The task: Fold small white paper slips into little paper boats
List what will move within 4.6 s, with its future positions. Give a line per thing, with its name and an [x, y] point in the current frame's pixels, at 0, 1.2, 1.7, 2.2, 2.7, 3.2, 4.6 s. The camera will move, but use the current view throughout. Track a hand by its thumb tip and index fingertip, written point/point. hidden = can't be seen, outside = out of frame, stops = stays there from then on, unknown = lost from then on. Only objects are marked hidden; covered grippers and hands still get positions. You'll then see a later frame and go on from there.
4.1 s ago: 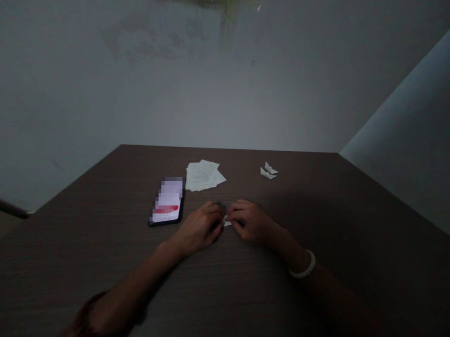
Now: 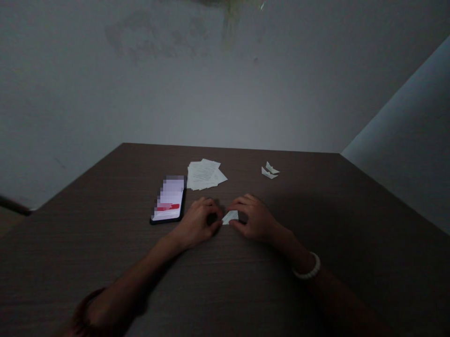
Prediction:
small folded white paper slip: [231, 217] [227, 211] [226, 210] [226, 210] [225, 210] [222, 209] [226, 215]
left hand: [220, 222]/[222, 220] [215, 211]/[218, 214] [207, 215]/[225, 209] [217, 217]/[228, 215] [221, 219]/[226, 215] [215, 205]/[216, 205] [222, 211]/[228, 206]
right hand: [231, 223]/[227, 212] [236, 209]/[235, 206] [235, 211]/[234, 214] [234, 212]/[231, 217] [233, 213]/[229, 216] [232, 213]/[229, 217] [230, 212]/[228, 211]

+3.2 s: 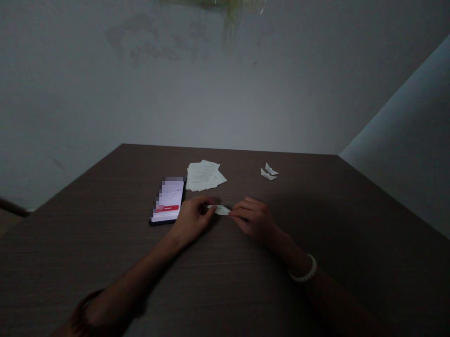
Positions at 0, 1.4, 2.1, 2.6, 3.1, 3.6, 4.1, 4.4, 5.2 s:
small folded white paper slip: [221, 211] [226, 217] [225, 221] [225, 221] [225, 221] [224, 219] [224, 218] [224, 222] [225, 223]
left hand: [215, 207]/[216, 207] [222, 213]/[228, 208] [220, 220]/[230, 219] [218, 224]/[228, 223] [221, 222]/[225, 224] [222, 223]/[229, 217] [221, 221]/[225, 212] [222, 221]/[223, 216] [224, 229]/[224, 220]
right hand: [232, 215]/[229, 219] [230, 214]/[227, 213] [232, 217]/[229, 217] [235, 220]/[229, 218] [229, 219]/[230, 218] [227, 224]/[230, 217] [226, 224]/[228, 216] [230, 218]/[230, 214] [229, 222]/[231, 215]

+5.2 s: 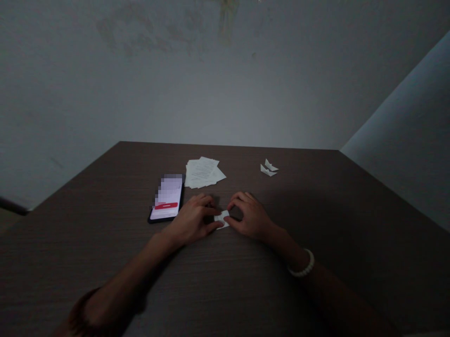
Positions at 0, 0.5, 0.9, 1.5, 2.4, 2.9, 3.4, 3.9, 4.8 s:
right hand: [227, 218]/[229, 211] [227, 216]/[227, 212] [224, 209]/[226, 209] [229, 207]/[229, 208] [229, 216]/[229, 212] [229, 219]/[228, 215] [229, 222]/[227, 215] stops

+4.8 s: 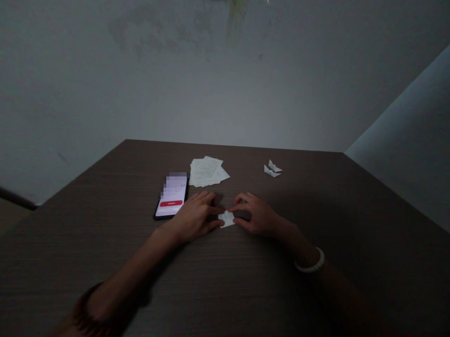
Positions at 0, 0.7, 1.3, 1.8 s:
left hand: [223, 222]/[227, 213] [224, 216]/[215, 222] [228, 233]/[227, 225] [224, 229]/[227, 229]

